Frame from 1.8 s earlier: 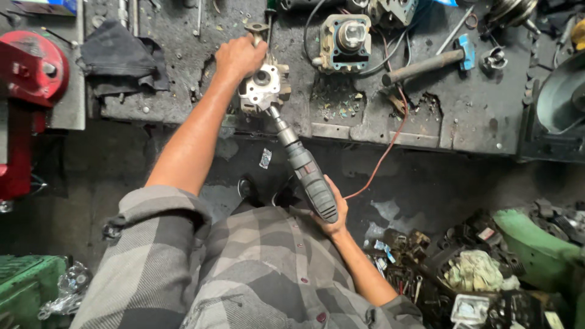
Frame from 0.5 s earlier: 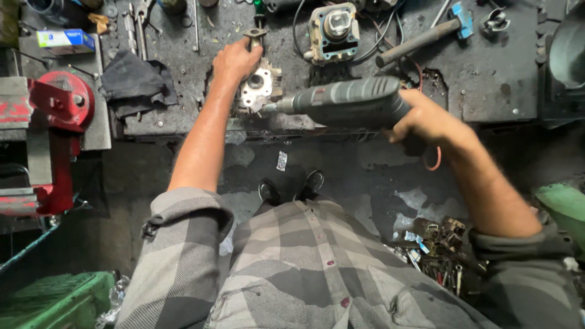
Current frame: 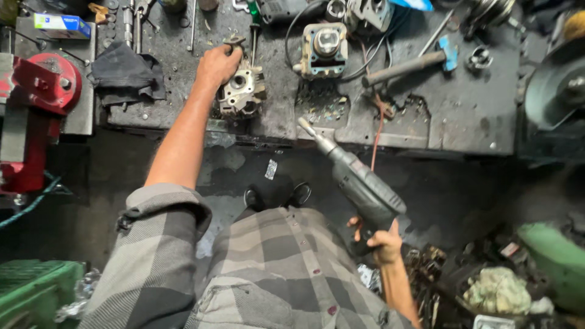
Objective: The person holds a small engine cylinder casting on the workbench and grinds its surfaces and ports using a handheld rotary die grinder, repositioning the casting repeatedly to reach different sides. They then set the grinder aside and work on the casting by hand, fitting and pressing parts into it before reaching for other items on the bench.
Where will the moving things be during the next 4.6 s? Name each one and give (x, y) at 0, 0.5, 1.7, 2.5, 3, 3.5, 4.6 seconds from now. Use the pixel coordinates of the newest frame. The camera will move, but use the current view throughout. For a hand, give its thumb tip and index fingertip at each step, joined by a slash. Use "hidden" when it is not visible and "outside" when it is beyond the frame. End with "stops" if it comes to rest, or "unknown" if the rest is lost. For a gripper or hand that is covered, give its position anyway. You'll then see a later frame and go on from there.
finned metal cylinder head with intake pipe: (240, 90) (252, 97) (243, 110) (248, 117) (261, 114) (242, 79) (207, 168)
gray corded drill with grinding bit: (364, 186) (360, 152) (255, 103) (274, 112) (329, 119) (353, 114) (289, 107)
left hand: (240, 47)/(233, 47) (233, 93)/(210, 97) (211, 118)/(199, 109) (228, 103)/(236, 94) (222, 88)/(231, 98) (256, 62)/(250, 64) (154, 156)/(178, 144)
right hand: (376, 242)/(359, 207) (373, 201)/(364, 183) (287, 143)/(267, 97) (283, 156)/(294, 106) (335, 182)/(336, 138) (355, 177)/(354, 138) (329, 142)/(310, 112)

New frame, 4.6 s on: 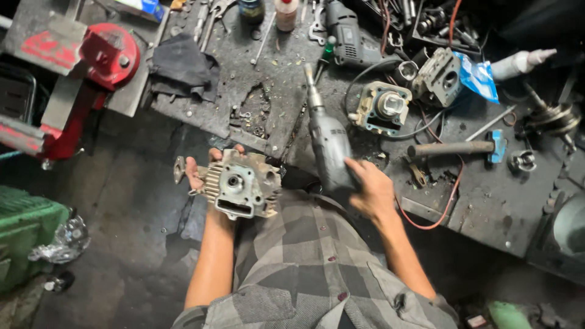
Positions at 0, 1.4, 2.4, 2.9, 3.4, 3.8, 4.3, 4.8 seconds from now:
finned metal cylinder head with intake pipe: (238, 186) (234, 191) (234, 203) (231, 214) (239, 168) (251, 149) (269, 161) (255, 175)
gray corded drill with grinding bit: (331, 148) (317, 135) (311, 130) (308, 131) (378, 143) (505, 182) (514, 134) (524, 100)
left hand: (190, 158)/(218, 157) (217, 166)/(227, 161) (212, 178)/(225, 172) (197, 187)/(221, 184) (206, 133)/(229, 135) (225, 118)/(243, 117) (227, 119)/(253, 121) (217, 159)/(242, 149)
right hand: (359, 193)/(351, 162) (351, 185)/(342, 148) (342, 184)/(334, 136) (337, 183)/(332, 136) (375, 220)/(363, 185) (432, 229)/(498, 198) (472, 169)/(506, 134) (479, 123)/(504, 111)

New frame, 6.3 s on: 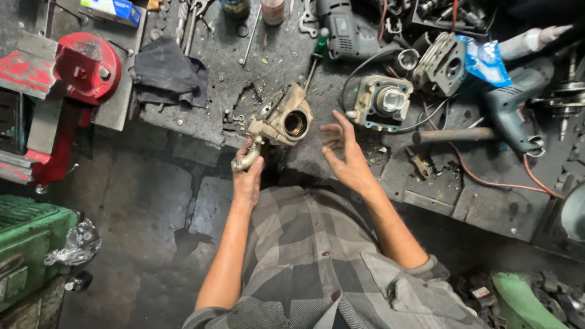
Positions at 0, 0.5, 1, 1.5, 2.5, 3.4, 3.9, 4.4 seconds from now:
finned metal cylinder head with intake pipe: (283, 122) (303, 139) stops
small yellow-handled scraper blade: (420, 165) (420, 165) (420, 165) (420, 165) (408, 163) (320, 167) (321, 175) (324, 173)
left hand: (261, 160)/(251, 141) (273, 172)/(279, 158) (245, 135)/(252, 114) (256, 95)/(262, 94) (289, 117)/(290, 95) (316, 167)/(315, 119) (316, 170)/(318, 122) (318, 169)/(317, 116)
right hand: (324, 151)/(334, 112) (340, 137)/(344, 102) (344, 153)/(349, 125) (342, 167)/(349, 144) (403, 170)/(414, 163) (314, 172)/(324, 168) (308, 177)/(320, 175) (313, 174)/(323, 174)

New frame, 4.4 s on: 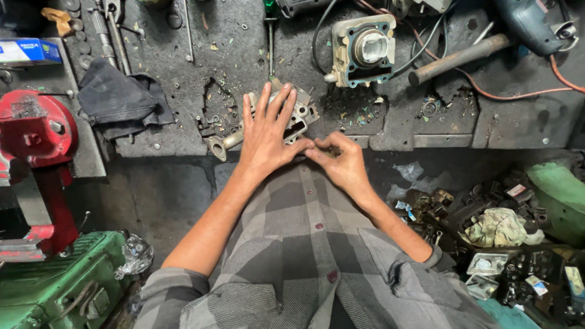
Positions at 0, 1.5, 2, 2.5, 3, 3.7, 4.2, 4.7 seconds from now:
small yellow-handled scraper blade: (320, 149) (330, 142) (329, 143) (330, 137) (355, 109) (307, 149) (315, 137) (312, 133)
left hand: (312, 148)/(292, 90) (319, 133)/(298, 85) (320, 138)/(301, 86) (321, 134)/(300, 88) (299, 139)/(249, 91) (258, 143)/(270, 92) (294, 144)/(269, 91) (293, 144)/(271, 91)
right hand: (309, 152)/(319, 149) (318, 141)/(329, 138) (316, 143)/(328, 140) (318, 140)/(328, 134) (357, 114)/(359, 109) (301, 144)/(309, 141) (308, 135)/(314, 133) (311, 133)/(317, 130)

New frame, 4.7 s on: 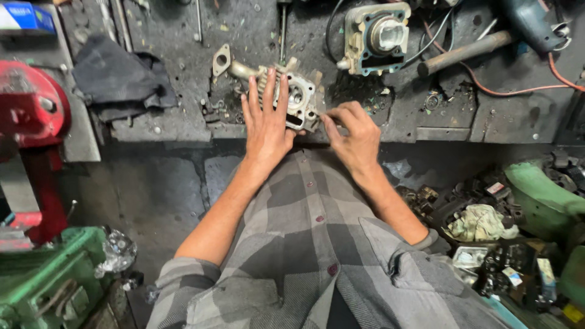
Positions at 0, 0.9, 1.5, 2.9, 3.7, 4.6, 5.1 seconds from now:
small yellow-handled scraper blade: (327, 118) (329, 115) (329, 118) (331, 100) (333, 99) (336, 103) (337, 98)
right hand: (322, 119)/(328, 117) (325, 114)/(334, 108) (325, 119)/(331, 111) (326, 104)/(332, 95) (326, 111)/(331, 102) (332, 107)/(337, 98) (333, 103)/(338, 93)

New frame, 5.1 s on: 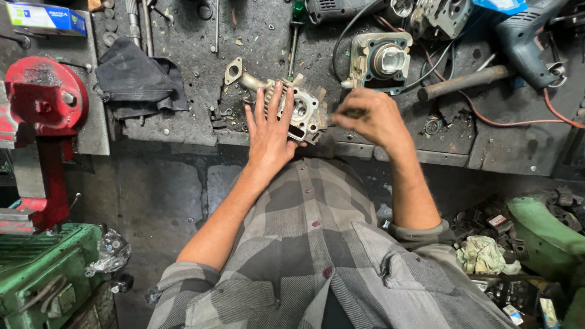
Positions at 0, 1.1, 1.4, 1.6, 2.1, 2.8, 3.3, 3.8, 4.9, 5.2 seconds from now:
small yellow-handled scraper blade: (340, 115) (338, 121) (340, 112) (338, 111) (336, 112) (329, 125) (335, 111) (329, 141) (345, 133) (341, 135)
right hand: (336, 119)/(341, 110) (332, 124)/(337, 116) (332, 123)/(337, 115) (340, 114)/(345, 107) (331, 118)/(335, 109) (330, 120)/(333, 111) (330, 118)/(337, 113) (328, 135)/(333, 135) (332, 130)/(336, 129) (330, 132)/(335, 130)

